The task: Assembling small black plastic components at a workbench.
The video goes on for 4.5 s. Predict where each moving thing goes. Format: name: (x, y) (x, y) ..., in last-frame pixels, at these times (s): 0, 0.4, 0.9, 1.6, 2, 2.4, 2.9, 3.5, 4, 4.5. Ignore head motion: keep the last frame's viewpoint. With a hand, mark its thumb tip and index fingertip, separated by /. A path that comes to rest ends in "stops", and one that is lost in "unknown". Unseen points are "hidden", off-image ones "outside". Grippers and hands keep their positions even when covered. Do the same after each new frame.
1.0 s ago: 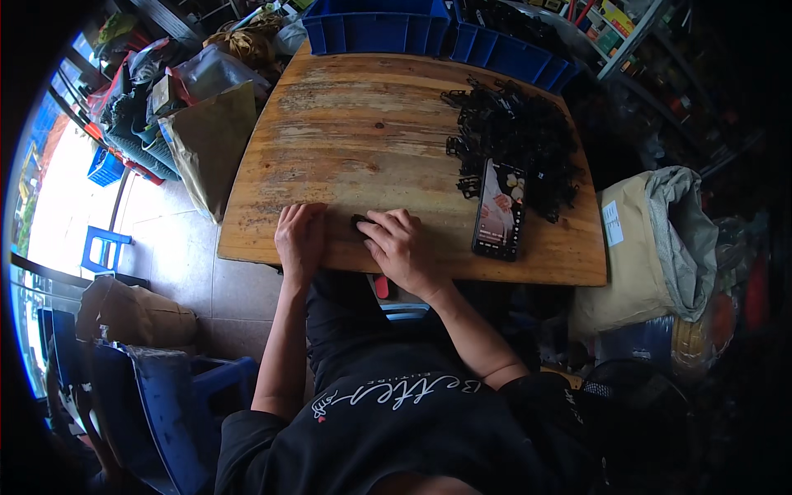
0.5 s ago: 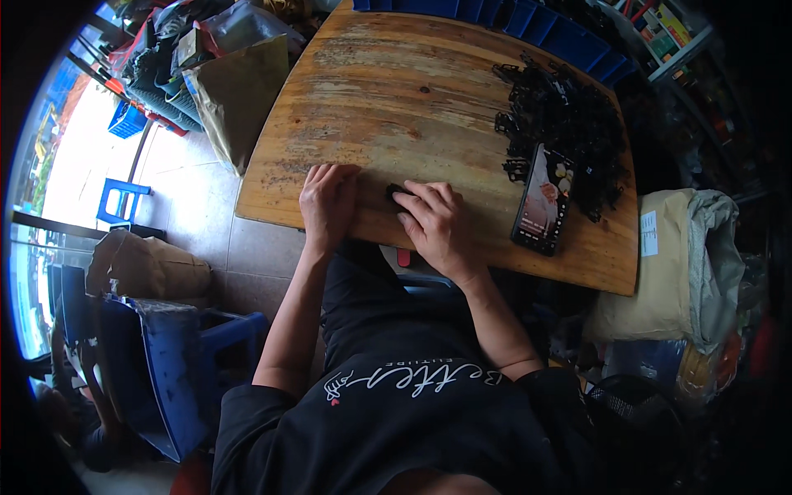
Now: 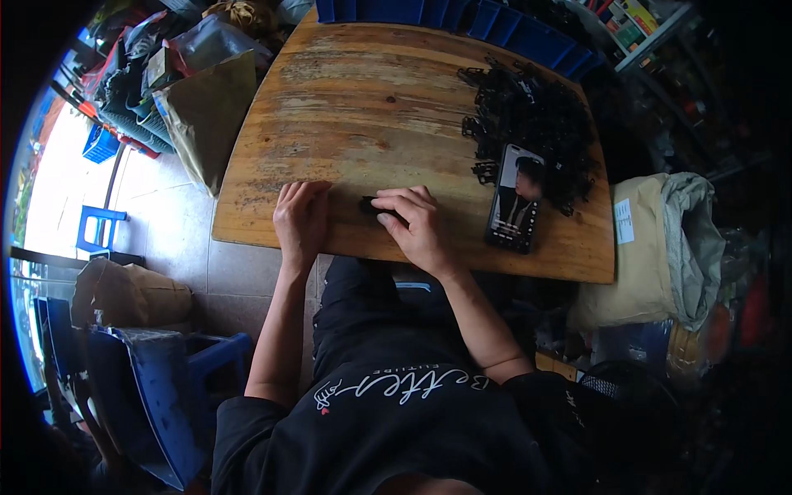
small black clip-like device: (370, 205) (370, 205) (370, 205) (370, 205) (370, 205) (370, 205) (370, 205) (388, 222) (222, 230) (246, 180)
black sling bag: hidden hidden hidden hidden hidden hidden hidden (526, 360) (319, 180) (325, 159)
left hand: (323, 190)/(325, 186) (322, 193)/(326, 189) (321, 190)/(325, 186) (324, 193)/(327, 187) (321, 194)/(324, 188) (318, 198)/(323, 192) (336, 200)/(339, 193) (371, 229)/(382, 215) (218, 236)/(224, 226) (237, 186)/(252, 173)
right hand: (384, 215)/(379, 204) (383, 218)/(380, 207) (382, 219)/(379, 203) (388, 218)/(382, 200) (658, 334)/(661, 326) (567, 263)/(576, 258) (562, 269)/(567, 262) (539, 397)/(552, 383) (363, 190)/(378, 182) (465, 183)/(487, 167)

